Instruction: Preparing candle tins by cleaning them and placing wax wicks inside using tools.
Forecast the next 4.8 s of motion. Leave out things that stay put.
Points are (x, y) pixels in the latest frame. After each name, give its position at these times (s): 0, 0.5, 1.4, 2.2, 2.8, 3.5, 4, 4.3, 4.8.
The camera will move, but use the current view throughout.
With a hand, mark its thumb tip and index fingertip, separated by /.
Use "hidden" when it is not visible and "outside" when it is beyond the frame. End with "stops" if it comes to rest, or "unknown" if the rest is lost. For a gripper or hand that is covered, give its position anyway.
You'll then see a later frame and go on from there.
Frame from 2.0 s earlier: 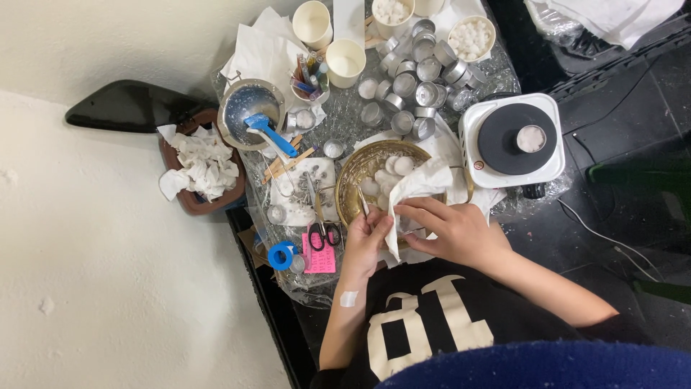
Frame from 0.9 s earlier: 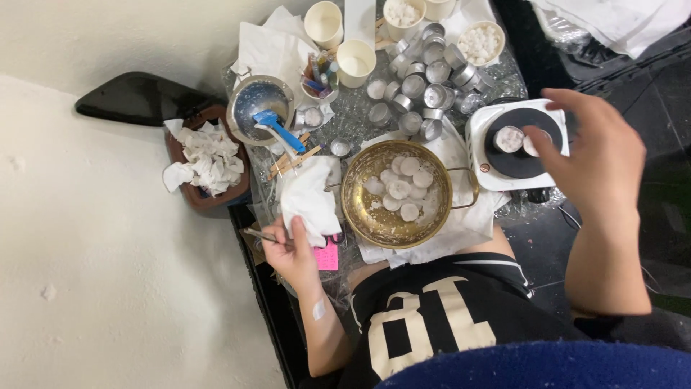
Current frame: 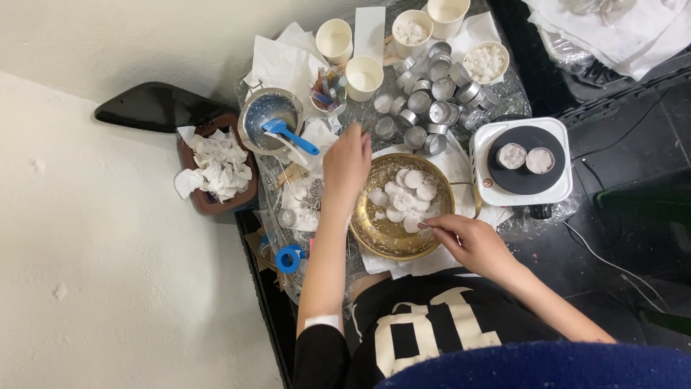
metal tweezers: hidden hidden (348, 219) (347, 220) (348, 230) (364, 253) (363, 248) hidden hidden
small metal candle tin with wax: (383, 104) (385, 146) (390, 233) (388, 229) (391, 233) (393, 234) (394, 229) (382, 214) (380, 204)
left hand: (369, 139)/(360, 138) (382, 107)/(382, 99) (388, 243)/(366, 232) (388, 241)/(366, 234) (397, 253)/(367, 241) (400, 245)/(372, 249) (406, 243)/(374, 245) (397, 225)/(374, 218) (396, 208)/(380, 196)
right hand: (435, 234)/(427, 225) (435, 234)/(425, 226) (430, 235)/(427, 224) (437, 213)/(426, 202) (433, 226)/(429, 209) (424, 239)/(419, 231) (424, 242)/(420, 233) (434, 230)/(427, 220) (455, 213)/(455, 206)

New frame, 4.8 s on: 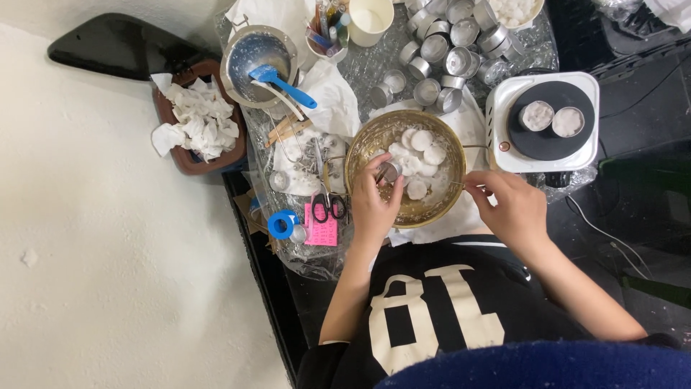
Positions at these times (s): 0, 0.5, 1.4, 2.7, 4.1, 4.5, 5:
metal tweezers: hidden hidden (359, 208) (386, 247) (357, 226) (360, 220) (361, 221)
small metal candle tin with wax: (388, 173) (383, 171) (409, 198) (414, 209) (406, 210) stops
left hand: (402, 177)/(386, 163) (399, 175)/(382, 161) (414, 215)/(380, 212) (422, 220)/(390, 231) (418, 225)/(378, 223) stops
right hand: (468, 186)/(469, 178) (484, 193)/(484, 191) (434, 212)/(437, 206) (436, 217)/(432, 213) (453, 195)/(448, 170) (453, 201)/(449, 189) (442, 212)/(441, 208)

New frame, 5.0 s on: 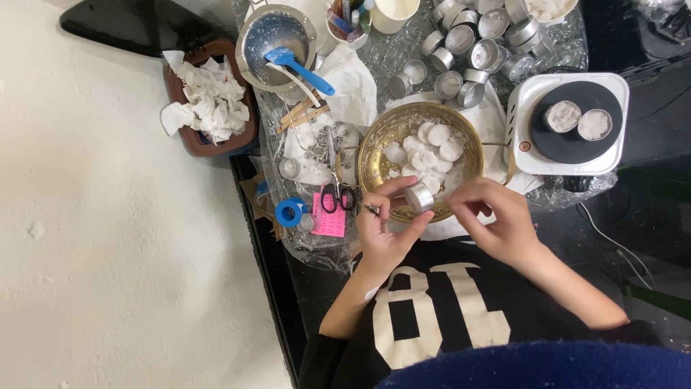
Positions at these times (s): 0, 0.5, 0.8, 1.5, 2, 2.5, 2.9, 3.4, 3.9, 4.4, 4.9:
metal tweezers: (371, 209) (379, 221) (383, 224) (381, 231) (379, 236) (373, 221) (359, 193) (364, 190) (368, 188) (372, 199) (374, 203)
small metal candle tin with wax: (419, 197) (424, 201) (428, 207) (429, 208) (427, 210) (424, 208) (410, 206) (408, 212) (414, 213) (420, 215) (421, 216)
left hand: (427, 213)/(389, 211) (430, 214)/(396, 216) (439, 217)/(399, 219) (439, 220)/(398, 223) (437, 220)/(396, 226) (432, 224)/(392, 220) (403, 215)/(384, 206) (386, 215)/(385, 209) (393, 217)/(391, 211) (404, 224)/(397, 217) (404, 226)/(397, 219)
right hand: (456, 205)/(455, 200) (443, 213)/(444, 209) (452, 209)/(448, 206) (452, 212)/(451, 208) (454, 213)/(450, 210) (473, 189)/(470, 180) (446, 190)/(453, 183) (456, 191)/(439, 160) (456, 213)/(455, 209) stops

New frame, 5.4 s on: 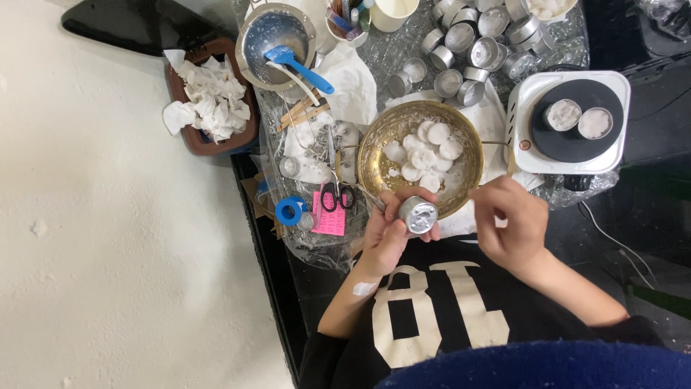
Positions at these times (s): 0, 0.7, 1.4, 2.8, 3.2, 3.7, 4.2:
metal tweezers: (374, 199) (363, 193) (360, 199) (377, 201) (372, 196) (365, 188) (362, 183)
small metal candle tin with wax: (419, 215) (410, 213) (415, 214) (423, 203) (432, 200) (415, 196) (413, 191)
left hand: (400, 220)/(395, 217) (391, 218)/(386, 212) (416, 231)/(386, 213) (425, 224)/(392, 207) (424, 219)/(391, 206) (414, 211)/(384, 198) (411, 209)/(382, 195)
right hand: (480, 197)/(475, 192) (447, 184)/(449, 175) (466, 172)/(463, 160) (432, 224)/(425, 188) (442, 212)/(430, 182) (451, 182)/(450, 152) (459, 178)/(446, 155)

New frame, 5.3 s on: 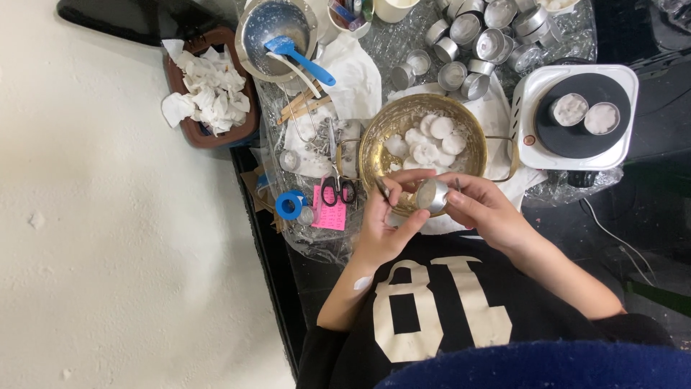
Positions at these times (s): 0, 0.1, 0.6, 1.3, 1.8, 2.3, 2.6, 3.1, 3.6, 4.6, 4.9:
white paper tissue: (354, 77) (354, 77) (354, 77) (354, 77) (354, 77) (354, 77) (354, 77) (354, 77) (354, 77) (421, 190) (418, 189)
metal tweezers: (382, 188) (382, 189) (368, 198) (372, 197) (376, 193) (369, 193) (358, 180) (360, 182) (368, 182) (381, 182) (378, 187)
small metal candle tin with wax: (432, 196) (432, 197) (421, 196) (417, 195) (420, 191) (415, 195) (406, 193) (414, 188) (443, 178) (444, 205) (442, 208)
left hand: (426, 210)/(396, 201) (426, 212)/(397, 204) (422, 215)/(391, 207) (416, 211)/(389, 210) (415, 206)/(390, 210) (409, 205)/(386, 203) (402, 202)/(381, 199) (420, 205)/(384, 195) (372, 145)/(354, 120) (408, 203)/(391, 197) (413, 195)/(393, 201)
right hand: (450, 195)/(429, 185) (451, 195)/(429, 184) (460, 201)/(462, 188) (453, 212)/(447, 203) (451, 214)/(443, 207) (457, 189)/(469, 185) (447, 177)/(463, 178) (444, 193)/(436, 177) (439, 196)/(442, 159) (426, 216)/(421, 190) (425, 220)/(421, 192)

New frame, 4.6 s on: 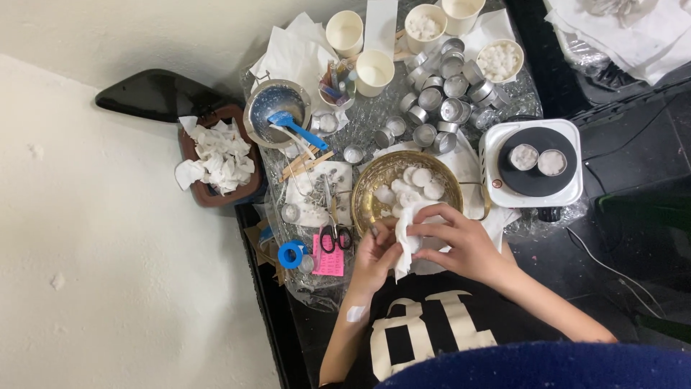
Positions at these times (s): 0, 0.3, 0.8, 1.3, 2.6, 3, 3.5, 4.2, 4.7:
white paper tissue: (408, 232) (407, 233) (408, 222) (411, 216) (329, 174) stops
metal tweezers: (375, 230) (373, 235) (367, 221) (370, 225) (328, 190) (321, 224) (350, 221) (365, 228) (356, 229)
small metal candle tin with wax: (430, 244) (430, 248) (424, 245) (416, 232) (435, 136) (356, 148) stops
left hand: (401, 247)/(385, 243) (405, 240)/(387, 247) (395, 233)/(390, 232) (398, 228)/(383, 239) (338, 196)/(327, 188) (333, 220)/(321, 213) (349, 224)/(353, 221) (367, 232)/(370, 229) (358, 236)/(360, 233)
right hand: (417, 257)/(408, 233) (417, 261)/(410, 234) (412, 256)/(408, 230) (419, 246)/(410, 218) (436, 152)/(443, 121) (363, 156)/(357, 139) (432, 161)/(429, 142) (337, 132)/(328, 113) (363, 126)/(360, 123)

